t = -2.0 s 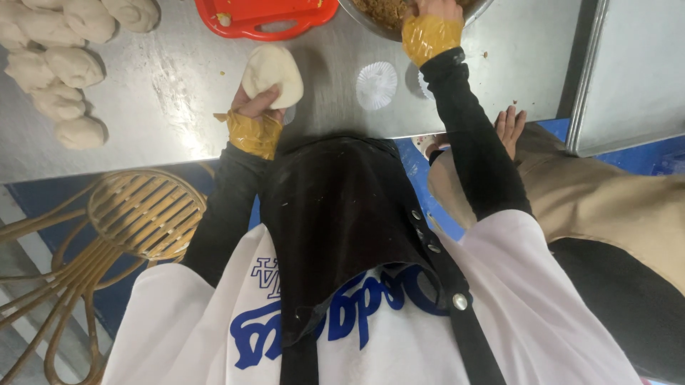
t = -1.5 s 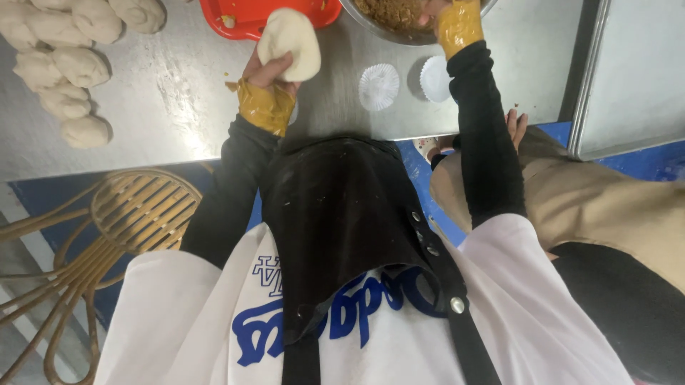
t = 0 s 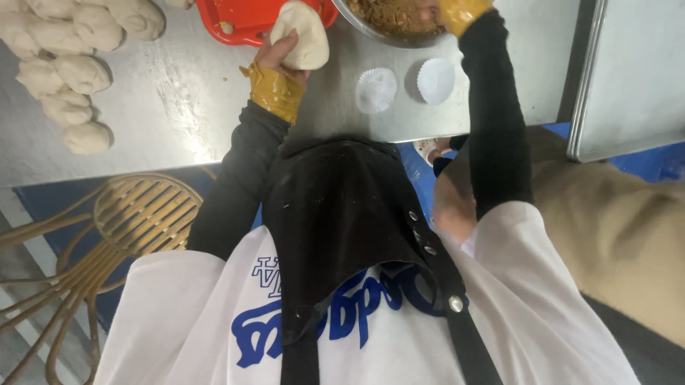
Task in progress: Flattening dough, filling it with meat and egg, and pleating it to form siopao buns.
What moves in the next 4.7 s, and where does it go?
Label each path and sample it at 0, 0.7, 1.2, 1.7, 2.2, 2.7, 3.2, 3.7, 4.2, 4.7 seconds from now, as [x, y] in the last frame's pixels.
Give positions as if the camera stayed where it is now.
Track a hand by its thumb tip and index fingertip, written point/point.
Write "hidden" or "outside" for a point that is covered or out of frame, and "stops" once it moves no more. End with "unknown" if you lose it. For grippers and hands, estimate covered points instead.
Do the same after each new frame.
dough piece (first siopao bun): [301, 35] [334, 9] [337, 3] [325, 8] [319, 40] [331, 80] [281, 108] [240, 122] [247, 99] [248, 99]
metal spoon: hidden hidden hidden [386, 17] [426, 10] [441, 23] stops
left hand: [287, 35]/[293, 15] [338, 18]/outside outside [325, 10]/outside [316, 48]/[323, 13] [334, 87]/[331, 51] [282, 118]/[281, 83] [227, 121]/[234, 93] [237, 99]/[244, 73] [239, 97]/[246, 72]

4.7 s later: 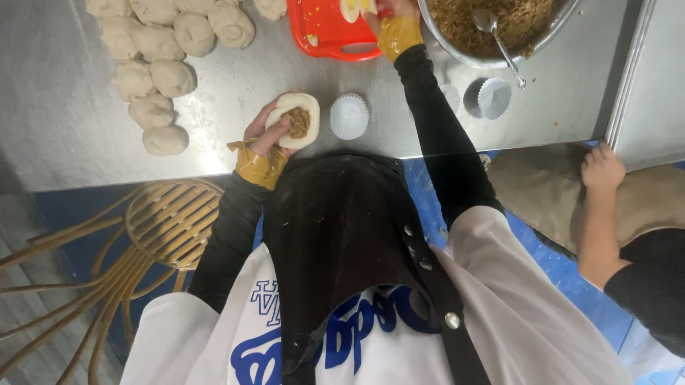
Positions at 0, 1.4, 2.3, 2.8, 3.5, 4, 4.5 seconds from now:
dough piece (first siopao bun): [294, 121] [317, 102] [320, 96] [326, 95] [347, 100] [340, 105] [340, 109]
boiled egg slice: [367, 5] hidden [323, 98] [326, 99] [349, 106] hidden hidden
left hand: [287, 119]/[293, 94] [307, 89]/[318, 71] [308, 90]/[320, 65] [314, 91]/[325, 65] [344, 100]/[349, 74] [347, 105]/[344, 73] [344, 117]/[344, 69]
right hand: [365, 16]/[376, 4] [326, 96]/[322, 86] [333, 105]/[332, 95] [330, 101]/[327, 84] [370, 105]/[368, 79] [358, 104]/[361, 89] [348, 109]/[349, 96]

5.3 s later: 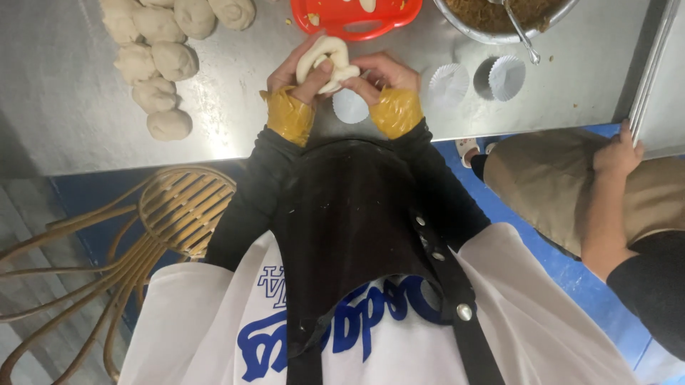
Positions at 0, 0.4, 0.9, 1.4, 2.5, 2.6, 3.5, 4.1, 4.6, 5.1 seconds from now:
dough piece (first siopao bun): [325, 64] [328, 74] [330, 83] [334, 58] [328, 82] [329, 74] [332, 92] [339, 74] [334, 113] [399, 100]
left hand: [327, 65]/[323, 35] [330, 78]/[330, 48] [322, 64]/[336, 65] [296, 30]/[334, 35] [320, 20]/[344, 64] [309, 21]/[340, 55] [323, 33]/[353, 76] [311, 71]/[310, 44] [248, 123]/[256, 106] [185, 116]/[210, 113]
right hand: [347, 81]/[352, 64] [347, 81]/[348, 56] [336, 87]/[332, 67] [352, 73]/[356, 55] [337, 89]/[341, 73] [343, 84]/[347, 67] [337, 90]/[338, 82] [351, 77]/[340, 53] [350, 104]/[338, 102] [391, 104]/[411, 90]

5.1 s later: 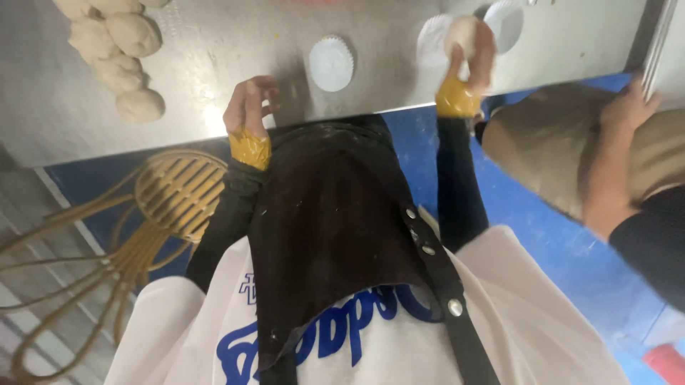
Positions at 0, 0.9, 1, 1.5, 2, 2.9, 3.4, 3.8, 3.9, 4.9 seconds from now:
dough piece (first siopao bun): [463, 38] [243, 57] [238, 58] [290, 71] hidden hidden hidden hidden hidden hidden
dough piece (second siopao bun): [140, 105] [140, 105] [140, 105] [140, 105] [140, 105] [128, 28] [163, 57] [265, 11] [265, 12] [264, 25]
white paper liner: [433, 41] [248, 43] [242, 47] [287, 73] hidden hidden hidden hidden hidden hidden
left hand: [248, 82]/[267, 79] [205, 34]/[258, 31] [217, 49]/[253, 31] [216, 49]/[287, 38] [238, 29]/[279, 22] [98, 18]/[84, 21] [123, 51]/[108, 37] outside outside [238, 27]/outside
right hand: [454, 45]/[477, 25] [232, 88]/[242, 47] [231, 94]/[245, 43] [288, 86]/[304, 41] outside unknown

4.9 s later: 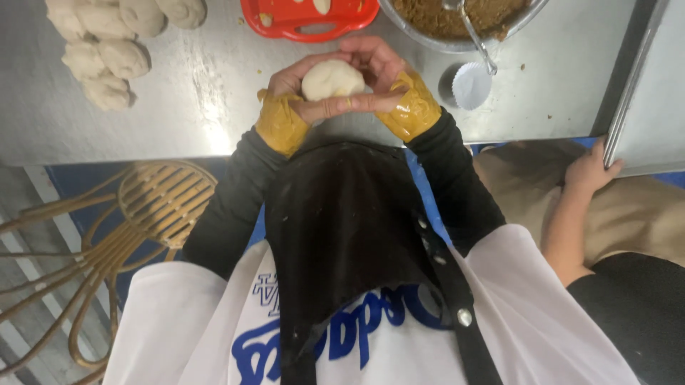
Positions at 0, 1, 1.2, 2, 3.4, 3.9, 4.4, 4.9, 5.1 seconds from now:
dough piece (second siopao bun): [333, 82] [315, 58] [320, 64] [312, 68] [326, 51] [314, 82] [328, 55] [324, 58] [323, 63]
left hand: [347, 102]/[343, 57] [314, 59]/[325, 44] [315, 64]/[329, 39] [291, 72]/[318, 59] [315, 52]/[332, 43] [270, 41]/[322, 51] [319, 54]/[324, 29] [320, 45]/[316, 7] [306, 57]/[336, 29]
right hand: [346, 105]/[345, 43] [330, 77]/[341, 27] [343, 72]/[355, 51] [576, 127]/[595, 126] [622, 127]/[598, 109] [606, 123]/[600, 112] [593, 120]/[602, 117] [612, 131]/[588, 107] [605, 126]/[593, 110]

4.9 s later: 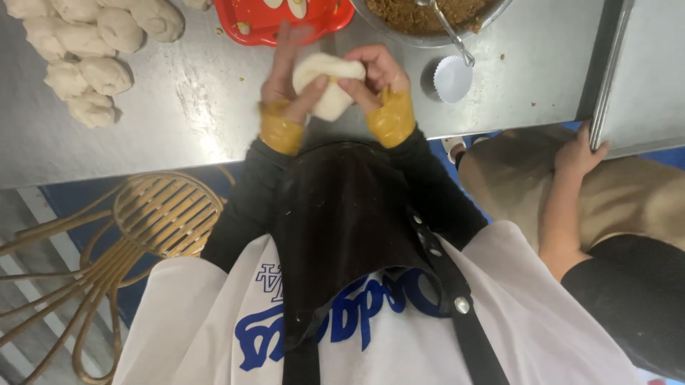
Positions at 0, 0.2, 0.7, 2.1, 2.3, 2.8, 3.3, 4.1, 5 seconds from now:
dough piece (second siopao bun): [327, 84] [326, 88] [348, 89] [324, 100] [313, 102] [319, 86] [317, 77] [330, 62] [352, 0]
metal spoon: [449, 29] [449, 29] [449, 29] hidden hidden hidden hidden [417, 3] [378, 24]
left hand: [326, 78]/[320, 41] [313, 90]/[340, 62] [348, 93]/[354, 77] [325, 109]/[326, 94] [315, 112]/[318, 99] [316, 97]/[320, 81] [316, 84]/[319, 69] [314, 50]/[323, 37] [341, 1]/outside
right hand: [612, 136]/[587, 114] [605, 131]/[592, 115] [612, 137]/[589, 120] [578, 124]/[598, 135] [597, 137]/[587, 120] [606, 132]/[592, 114] [611, 133]/[587, 116] [610, 136]/[586, 123] [607, 128]/[596, 123]

